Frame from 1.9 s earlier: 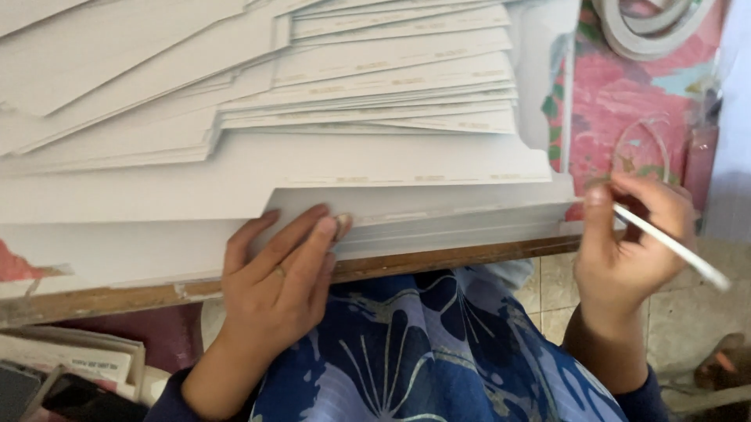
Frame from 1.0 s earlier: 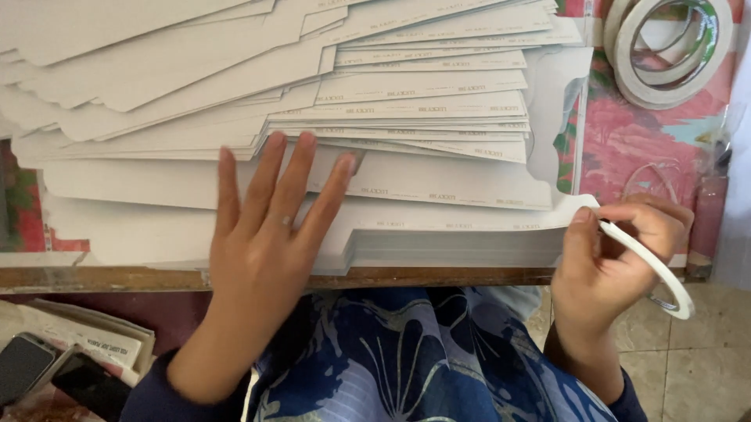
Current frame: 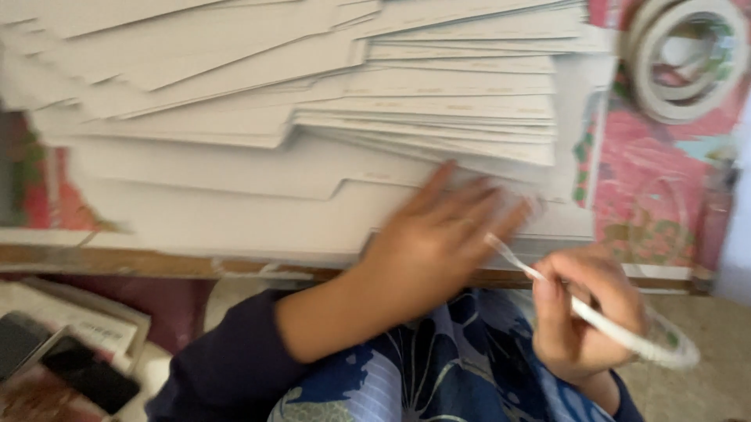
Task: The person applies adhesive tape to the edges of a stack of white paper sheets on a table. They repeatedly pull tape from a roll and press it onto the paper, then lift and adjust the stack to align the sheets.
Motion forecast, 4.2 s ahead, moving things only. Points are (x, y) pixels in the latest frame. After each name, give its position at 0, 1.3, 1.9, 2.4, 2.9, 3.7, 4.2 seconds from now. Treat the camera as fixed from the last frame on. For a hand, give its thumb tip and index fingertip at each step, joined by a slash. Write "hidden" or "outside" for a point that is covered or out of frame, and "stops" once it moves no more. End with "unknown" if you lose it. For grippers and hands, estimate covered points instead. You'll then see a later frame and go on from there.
thin white tape roll: (628, 328) (734, 280) (706, 292) (613, 328) (530, 285) (721, 292) (670, 274)
left hand: (495, 232)/(525, 207) (599, 271)/(656, 244) (450, 175)/(472, 152) (493, 243)/(516, 216) (353, 252)/(377, 229) (576, 272)/(641, 266) (320, 91)/(362, 53)
right hand: (550, 280)/(554, 269) (637, 213)/(627, 210) (659, 235)/(635, 190) (538, 283)/(531, 267) (454, 241)/(451, 210) (644, 225)/(642, 220) (631, 234)/(609, 199)

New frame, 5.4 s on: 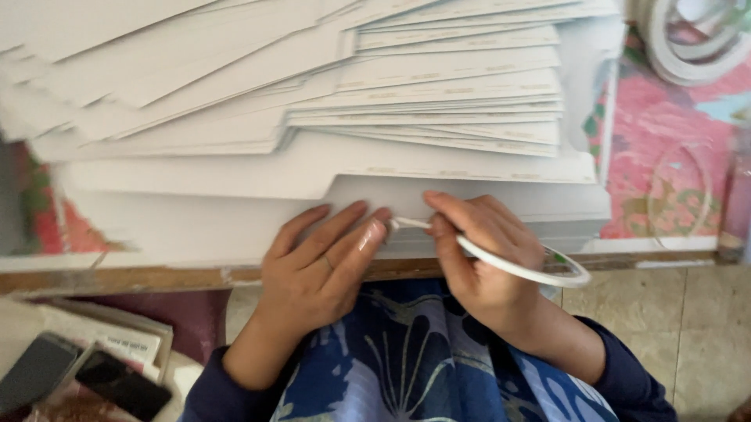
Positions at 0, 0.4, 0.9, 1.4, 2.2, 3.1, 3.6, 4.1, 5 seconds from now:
thin white tape roll: (524, 258) (684, 256) outside (704, 249) (551, 267) (680, 254) (710, 254) (698, 281) (566, 294)
left hand: (364, 256)/(383, 229) (376, 235)/(394, 213) (580, 236)/(670, 241) (260, 103)/(302, 44) (335, 232)/(351, 191) (466, 249)/(489, 213) (421, 166)/(452, 154) (551, 264)/(570, 189) (347, 252)/(372, 222)
right hand: (438, 220)/(428, 196) (626, 187)/(638, 182) (681, 199)/(678, 182) (651, 200)/(625, 168) (465, 225)/(451, 210) (606, 186)/(619, 193) (654, 187)/(683, 192) (646, 216)/(646, 194) (499, 242)/(487, 222)

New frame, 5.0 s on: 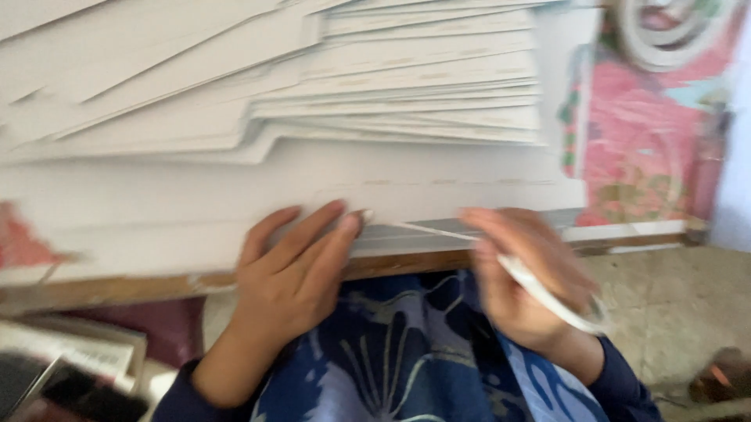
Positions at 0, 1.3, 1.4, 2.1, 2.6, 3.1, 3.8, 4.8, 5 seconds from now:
thin white tape roll: (554, 293) (676, 253) (679, 255) (525, 267) (662, 267) (683, 240) (674, 249) (511, 270) (597, 276)
left hand: (333, 255)/(358, 223) (299, 100)/(365, 80) (439, 184)/(472, 170) (322, 247)/(335, 209) (337, 254)/(363, 230) (589, 255)/(643, 222) (243, 100)/(294, 47) (337, 274)/(351, 244) (349, 256)/(365, 233)
right hand: (487, 242)/(475, 221) (684, 232)/(624, 171) (656, 202)/(631, 165) (440, 227)/(424, 207) (601, 206)/(613, 195) (596, 205)/(596, 201) (662, 227)/(619, 169) (433, 226)/(420, 204) (526, 221)/(526, 199)

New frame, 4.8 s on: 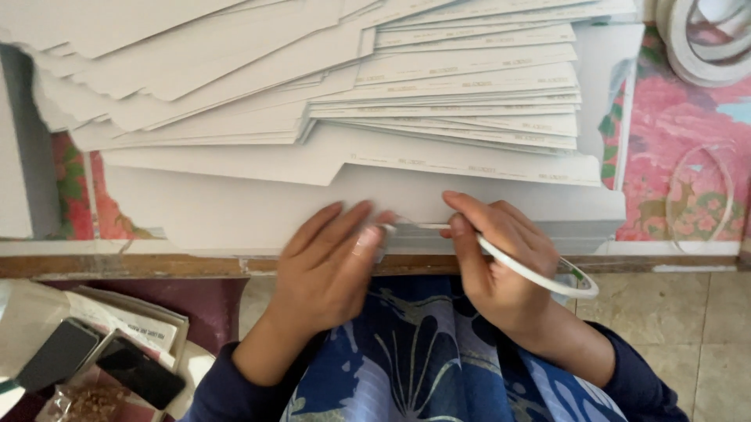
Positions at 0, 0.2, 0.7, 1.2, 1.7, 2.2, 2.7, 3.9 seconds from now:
thin white tape roll: (537, 264) (605, 284) (647, 260) (637, 251) (625, 257) (734, 208) outside outside
stack of taped white die-cut sheets: (329, 70) (329, 70) (329, 70) (329, 70) (329, 70) (329, 70) (742, 61) outside
left hand: (366, 260)/(380, 232) (378, 244)/(394, 222) (568, 259)/(619, 224) (380, 153)/(426, 123) (572, 244)/(595, 184) (523, 278)/(595, 281) (685, 249)/outside outside
right hand: (460, 218)/(448, 196) (555, 217)/(556, 196) (626, 203)/(629, 201) (651, 190)/(659, 190) (694, 217)/(675, 167) (724, 229)/(719, 191) outside outside

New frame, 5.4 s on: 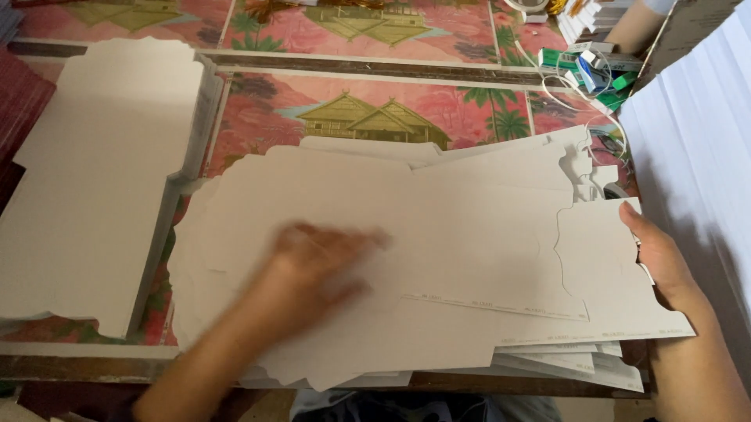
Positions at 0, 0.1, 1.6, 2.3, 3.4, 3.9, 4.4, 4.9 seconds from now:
stack of taped white die-cut sheets: (411, 258) (410, 261) (452, 255) (463, 292) (398, 231) (407, 241) (404, 229) (414, 256)
left hand: (362, 283)/(379, 239) (291, 236)/(282, 188) (174, 306)/(201, 173) (147, 320)/(127, 178) (218, 306)/(118, 185) (244, 292)/(147, 197) (242, 296)/(151, 174) (243, 312)/(193, 209)
right hand: (620, 206)/(581, 219) (613, 211)/(581, 218) (682, 236)/(676, 198) (666, 206)/(631, 208) (694, 148)/(728, 115) (684, 122)/(693, 84) (723, 176)/(634, 119) (702, 186)/(648, 123)

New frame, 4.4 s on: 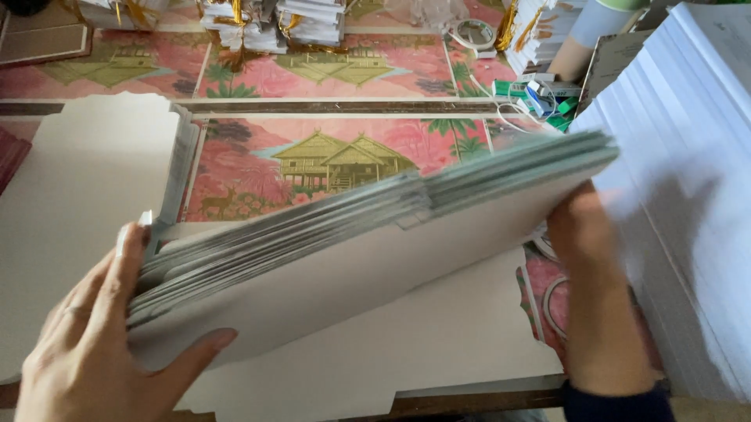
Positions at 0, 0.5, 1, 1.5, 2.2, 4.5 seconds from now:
stack of taped white die-cut sheets: (375, 252) (384, 279) (378, 280) (359, 268) (376, 296) (369, 273)
left hand: (222, 331)/(127, 222) (222, 346)/(168, 252) (224, 333)/(166, 252) (226, 333)/(125, 279) (228, 353)/(165, 311) (184, 335)/(107, 297)
right hand: (646, 182)/(568, 137) (625, 192)/(580, 139) (616, 156)/(622, 118) (519, 172)/(525, 50) (462, 167)/(427, 183) (676, 380)/(691, 289)

